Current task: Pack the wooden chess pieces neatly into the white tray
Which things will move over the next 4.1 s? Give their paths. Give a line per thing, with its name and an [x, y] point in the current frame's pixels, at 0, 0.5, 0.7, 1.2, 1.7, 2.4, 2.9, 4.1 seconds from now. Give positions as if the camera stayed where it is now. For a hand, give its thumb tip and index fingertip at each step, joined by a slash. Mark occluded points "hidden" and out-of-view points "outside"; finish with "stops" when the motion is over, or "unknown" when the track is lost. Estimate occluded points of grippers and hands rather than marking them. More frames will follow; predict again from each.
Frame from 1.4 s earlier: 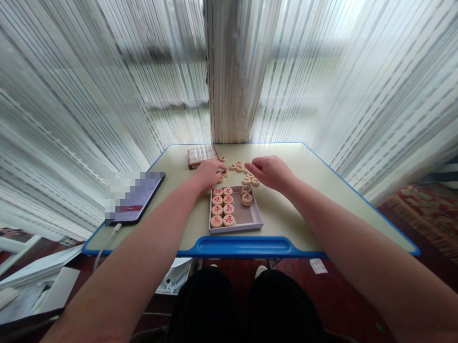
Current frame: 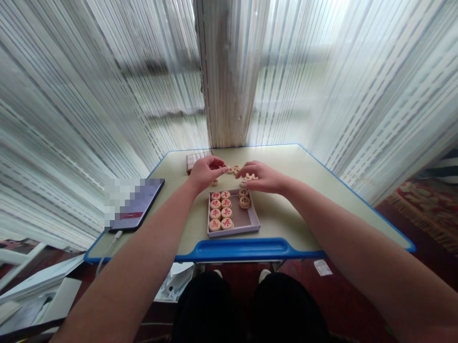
white tray: [233, 212] [234, 214] [232, 212] [225, 197] stops
round wooden chess piece: [230, 170] [228, 171] [227, 169] [232, 172] [235, 197] [235, 199] [236, 197] [237, 195]
left hand: [229, 169]/[224, 166] [229, 169]/[225, 168] [229, 167]/[224, 167] [234, 173]/[229, 170] [236, 201]/[232, 196] [235, 200]/[232, 198] stops
right hand: [244, 187]/[236, 180] [258, 235]/[231, 182] [256, 232]/[230, 181] [243, 216]/[230, 173] [241, 213]/[229, 172] [241, 213]/[230, 175] [240, 213]/[229, 177] [240, 213]/[228, 179]

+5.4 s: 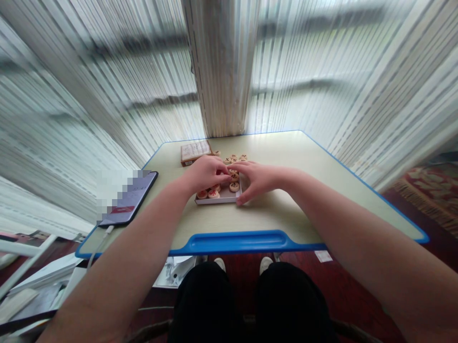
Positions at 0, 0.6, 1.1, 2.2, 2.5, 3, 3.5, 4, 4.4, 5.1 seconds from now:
left hand: [231, 177]/[229, 178] [227, 181]/[232, 184] [228, 186]/[228, 188] [212, 157]/[212, 162] [212, 155]/[211, 162] [216, 151]/[216, 162] [221, 151]/[220, 166] [219, 148]/[220, 166] [217, 146]/[220, 167] [202, 138]/[214, 157]
right hand: [238, 204]/[225, 167] [237, 203]/[225, 167] [238, 203]/[225, 167] [235, 177]/[232, 178] [235, 173]/[232, 172] [261, 155]/[258, 154] [254, 166]/[253, 162] [242, 165]/[235, 164] [246, 165]/[240, 164] [244, 163]/[242, 159]

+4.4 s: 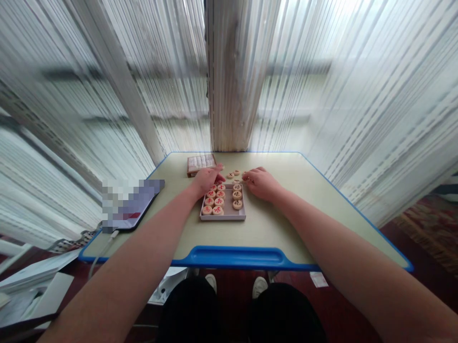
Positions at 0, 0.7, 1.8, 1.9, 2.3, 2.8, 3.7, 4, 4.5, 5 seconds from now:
round wooden chess piece: hidden [247, 176] [238, 204] stops
left hand: [223, 163]/[224, 181] [210, 154]/[219, 171] [228, 165]/[226, 180] [228, 165]/[226, 180] [230, 167]/[226, 181] [231, 183]/[230, 186] [232, 197]/[232, 197] [234, 200]/[228, 198] [233, 201]/[226, 199] [232, 196]/[227, 196]
right hand: [248, 182]/[242, 180] [246, 180]/[244, 176] [241, 209]/[237, 209] [241, 208]/[237, 210] [239, 207]/[239, 209] [239, 206]/[238, 207] [239, 207]/[242, 198] [239, 208]/[243, 200] [239, 208]/[243, 201] [245, 187]/[247, 189]

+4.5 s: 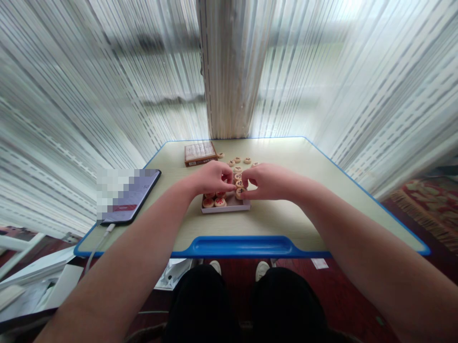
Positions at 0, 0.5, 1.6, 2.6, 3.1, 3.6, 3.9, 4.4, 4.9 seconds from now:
left hand: [235, 188]/[227, 187] [234, 183]/[228, 184] [221, 161]/[229, 162] [213, 168]/[222, 162] [217, 166]/[224, 162] [220, 167]/[227, 163] [220, 166]/[227, 164] [217, 162]/[222, 164] [221, 163]/[223, 165]
right hand: [241, 195]/[246, 189] [247, 173]/[250, 176] [246, 164]/[242, 160] [258, 159]/[255, 160] [255, 167]/[253, 171] [260, 165]/[254, 165] [255, 172]/[254, 171] [253, 175]/[255, 173] [257, 172]/[259, 171]

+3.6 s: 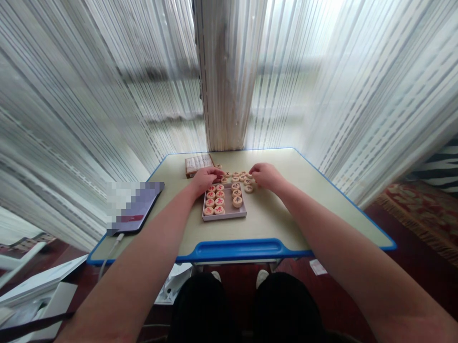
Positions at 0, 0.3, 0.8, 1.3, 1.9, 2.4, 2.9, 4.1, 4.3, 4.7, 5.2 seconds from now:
round wooden chess piece: hidden [250, 183] [248, 185] [250, 184] [251, 183] [240, 206] [239, 205] [237, 207] stops
right hand: [253, 175]/[248, 176] [249, 181]/[248, 180] [247, 185]/[249, 183] [250, 182]/[253, 181] [249, 185]/[249, 181] [246, 211]/[238, 206] [245, 209]/[236, 206] [239, 200]/[233, 202] [237, 201]/[231, 203] [234, 199]/[231, 208] [233, 202]/[233, 208]

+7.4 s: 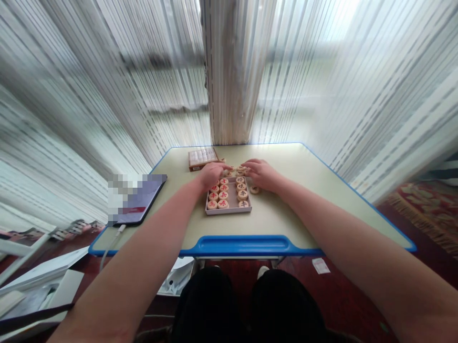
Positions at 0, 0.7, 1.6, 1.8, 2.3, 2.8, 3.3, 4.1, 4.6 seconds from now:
round wooden chess piece: hidden hidden [246, 173] [246, 170] [238, 172] [238, 169] [244, 201] stops
left hand: [221, 171]/[233, 172] [225, 161]/[234, 171] [225, 157]/[229, 173] [228, 157]/[230, 172] [237, 169]/[237, 169] [234, 169]/[235, 166] [226, 172]/[231, 174] stops
right hand: [248, 170]/[241, 166] [246, 174]/[238, 171] [245, 176]/[243, 173] [245, 171]/[245, 167] [237, 173]/[243, 172] [240, 174]/[239, 169] [250, 207]/[243, 202] [245, 200]/[241, 205] [263, 161]/[256, 157]

